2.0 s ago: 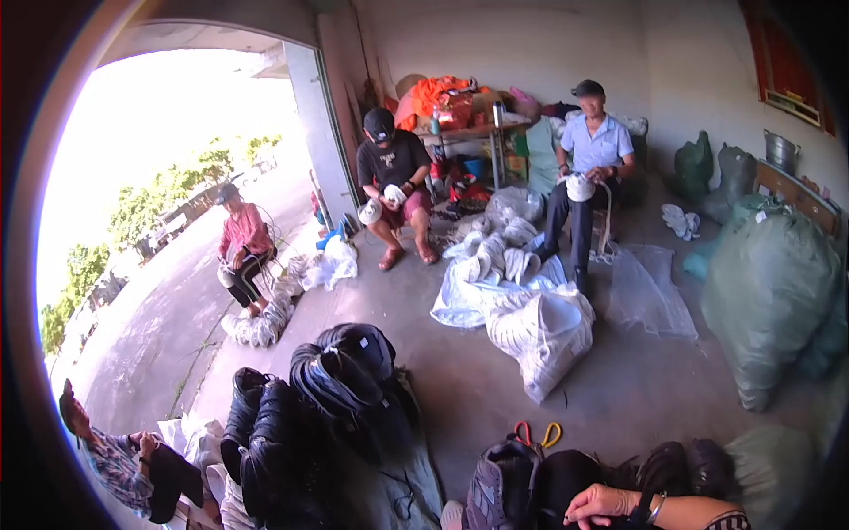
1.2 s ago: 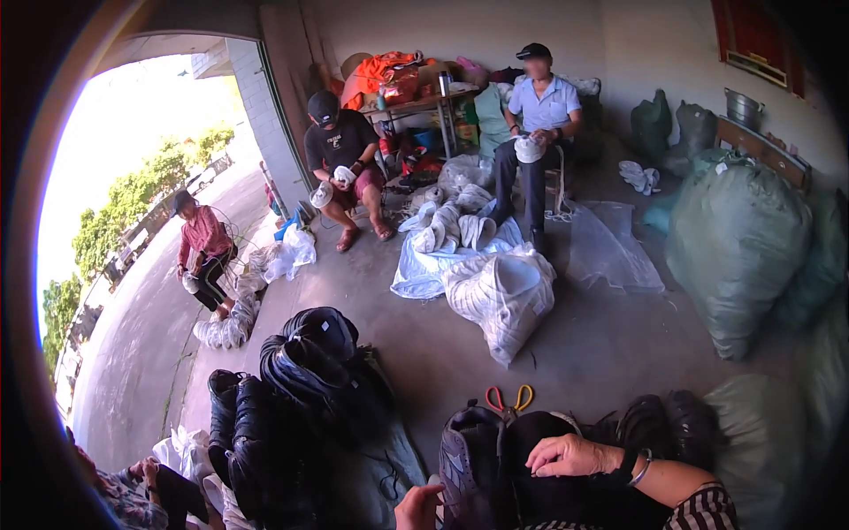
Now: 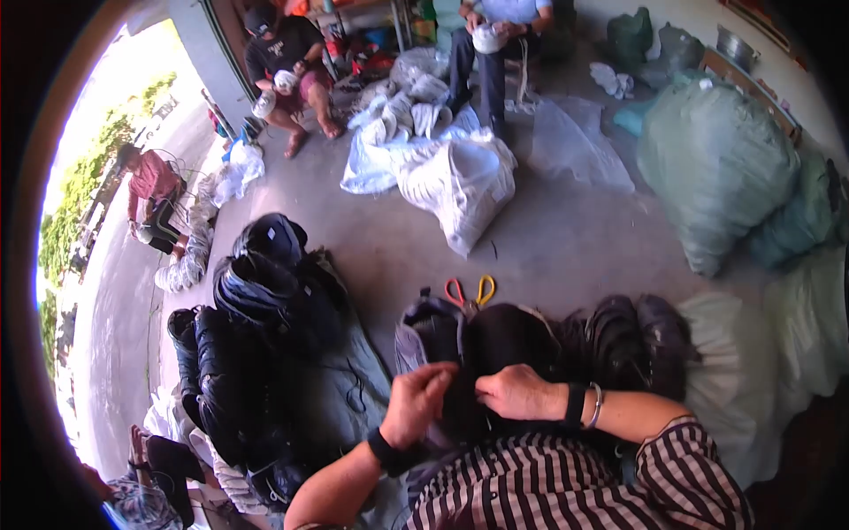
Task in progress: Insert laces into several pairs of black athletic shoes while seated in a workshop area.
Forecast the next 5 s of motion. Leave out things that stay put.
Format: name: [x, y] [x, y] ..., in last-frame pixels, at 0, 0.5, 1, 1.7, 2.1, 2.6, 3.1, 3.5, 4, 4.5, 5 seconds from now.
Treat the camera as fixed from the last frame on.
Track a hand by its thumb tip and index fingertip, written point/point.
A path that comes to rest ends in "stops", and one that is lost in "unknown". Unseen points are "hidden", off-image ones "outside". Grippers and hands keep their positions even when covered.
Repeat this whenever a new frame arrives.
black athletic shoe: [438, 355] [441, 357] [441, 354] [439, 356] [434, 356] [432, 357] [433, 348] [428, 353] [426, 350] [433, 378] [437, 372]
dark flat shoelace: [467, 382] [477, 388] [472, 396] [472, 394] [469, 403] [464, 393] hidden hidden hidden [425, 375] [512, 370]
left hand: [450, 380]/[460, 378] [459, 391]/[453, 394] [462, 393]/[458, 392] [467, 392]/[460, 391] [465, 397]/[458, 393] [463, 398]/[456, 394] [441, 361]/[446, 362] [447, 390]/[442, 392] [444, 392]/[437, 391] [409, 368]/[408, 359] [411, 384]/[418, 374]
right hand: [482, 400]/[482, 397] [488, 392]/[490, 393] [477, 402]/[479, 399] [474, 399]/[472, 408] [470, 406]/[468, 414] [470, 401]/[474, 397] [468, 409]/[460, 389] [462, 404]/[462, 393] [458, 394]/[461, 390] [452, 391]/[446, 379] [648, 256]/[643, 254]

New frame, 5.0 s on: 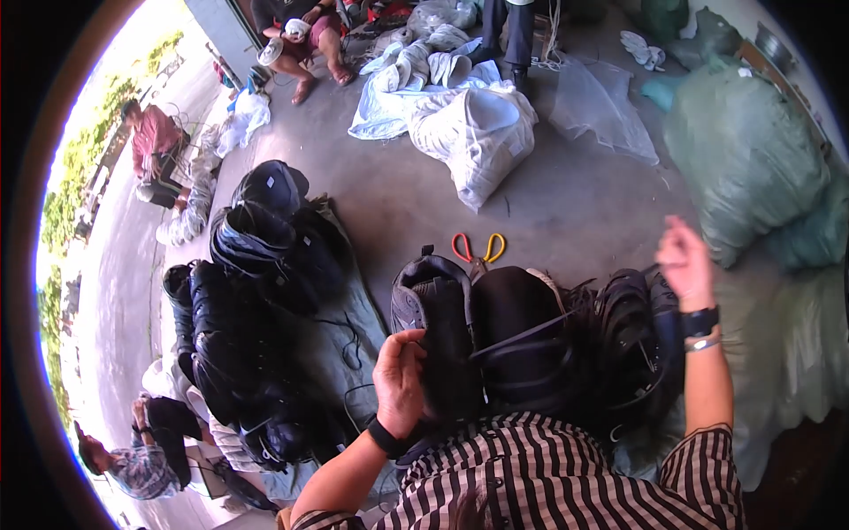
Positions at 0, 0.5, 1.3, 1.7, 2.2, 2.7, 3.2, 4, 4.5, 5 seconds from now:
black athletic shoe: [438, 331] [445, 335] [438, 339] [439, 336] [437, 323] [440, 321] [442, 315] [440, 312] [443, 336] [441, 349]
dark flat shoelace: [520, 337] [466, 360] [449, 365] [445, 368] [443, 356] [442, 361] hidden hidden [457, 309] [469, 324]
left hand: [408, 344]/[417, 333] [444, 402]/[445, 401] [437, 376]/[435, 379] [437, 376]/[433, 380] [439, 369]/[433, 371] [444, 369]/[435, 370] [445, 363]/[437, 333] [444, 371]/[431, 360] [455, 325]/[450, 308] [425, 298]/[430, 290]
right hand: [679, 229]/[674, 226] [487, 316]/[481, 326] [446, 322]/[445, 337] [449, 346]/[445, 358] [454, 347]/[444, 356] [446, 359]/[452, 370] [447, 363]/[449, 357] [441, 356]/[440, 353] [450, 281]/[448, 272] [448, 280]/[446, 297]

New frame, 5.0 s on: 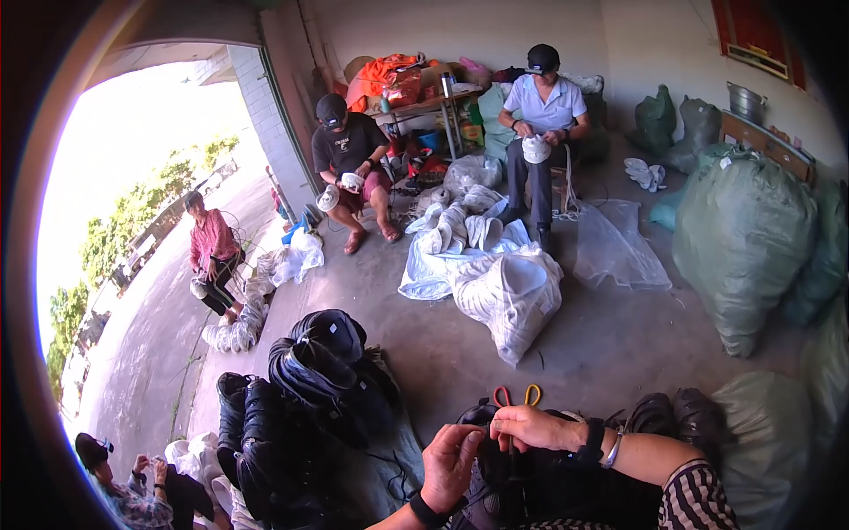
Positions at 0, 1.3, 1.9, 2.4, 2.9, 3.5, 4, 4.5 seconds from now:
dark flat shoelace: [509, 453] [472, 468] [514, 420] [543, 419] [578, 416] [518, 453] [517, 467] [517, 464]
left hand: [476, 434]/[480, 429] [478, 459]/[477, 451] [504, 498]/[463, 453] [496, 499]/[473, 452] [528, 450]/[535, 458] [485, 499]/[473, 501] [473, 493]/[463, 500] [479, 496]/[476, 501]
right hand: [492, 422]/[491, 435] [480, 464]/[468, 473] [533, 322]/[525, 328] unknown

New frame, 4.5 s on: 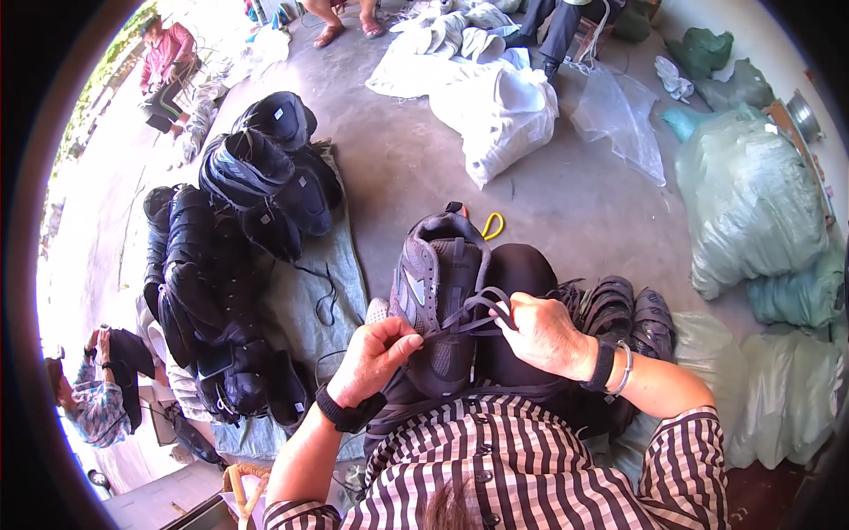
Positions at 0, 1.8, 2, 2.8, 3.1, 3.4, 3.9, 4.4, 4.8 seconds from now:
dark flat shoelace: [475, 307] [510, 205] [524, 206] [523, 303] [433, 326] [424, 329] [458, 319] [451, 321] [451, 328]
left hand: [421, 342]/[416, 348] [452, 370]/[401, 303] [442, 365]/[399, 299] [289, 240]/[303, 271] [165, 259]/[167, 273] [141, 300]/[144, 300] [389, 294]/[399, 298] [410, 326]/[412, 335] [415, 323]/[416, 335]
right hand: [502, 319]/[503, 314] [579, 52]/[572, 82] [599, 81]/[590, 125] [692, 231]/[677, 222] [642, 300]/[638, 298] [684, 360]/[679, 360] [514, 277]/[505, 246] [516, 247]/[500, 240] [496, 304]/[494, 310]

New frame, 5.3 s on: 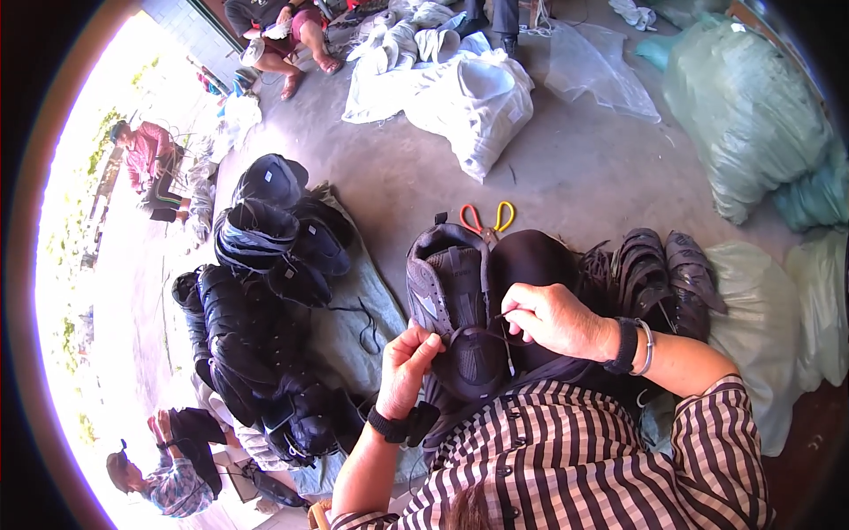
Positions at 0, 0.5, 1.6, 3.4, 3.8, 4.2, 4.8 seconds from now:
black athletic shoe: [458, 309] [456, 310] [459, 307] [444, 269] [443, 276] [451, 306] [451, 306]
dark flat shoelace: [478, 330] [478, 330] hidden hidden hidden [472, 315] [460, 316]
left hand: [437, 336]/[441, 350] [448, 332]/[438, 338] [439, 339]/[447, 314] [476, 307]/[468, 306] [444, 292]/[441, 287] [271, 288]/[274, 289] [314, 322]/[315, 315]
right hand: [512, 314]/[509, 314] [508, 325]/[513, 326] [489, 325]/[485, 313] [502, 316]/[504, 310] [446, 337]/[446, 332] [575, 235]/[567, 252] [626, 213]/[617, 221]

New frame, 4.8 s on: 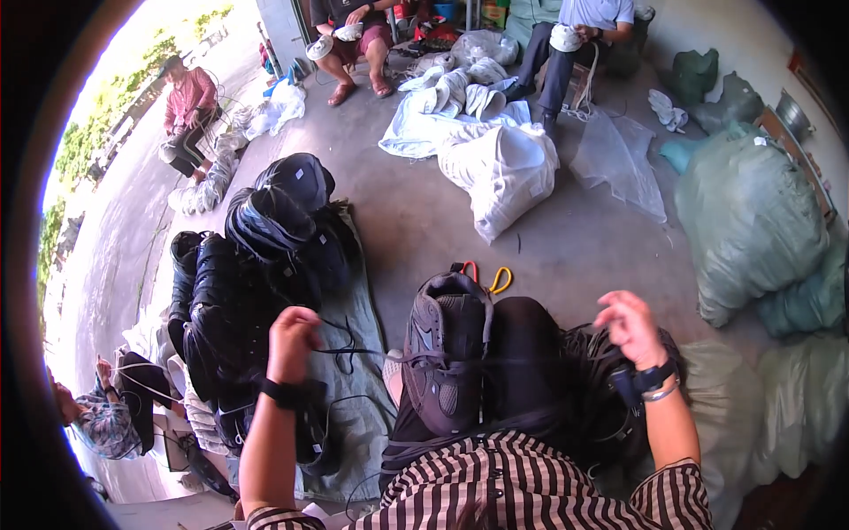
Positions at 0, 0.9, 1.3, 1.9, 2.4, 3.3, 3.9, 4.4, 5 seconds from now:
dark flat shoelace: [448, 360] [473, 370] [473, 375] [505, 372] [507, 360] [467, 368] [483, 380] [428, 359] [443, 370]
left hand: [307, 327]/[310, 321] [453, 385]/[447, 372] [468, 388]/[452, 380] [460, 384]/[454, 376] [452, 376]/[446, 362] [428, 360]/[418, 360] [420, 359]/[412, 358] [299, 317]/[294, 319] [300, 356]/[301, 352]
right hand: [616, 303]/[606, 308] [505, 357]/[499, 358] [486, 373]/[487, 370] [549, 345]/[549, 348] [569, 341]/[570, 343] [500, 398]/[493, 397] [527, 398]/[523, 395] [475, 395]/[472, 384] [528, 373]/[525, 380]

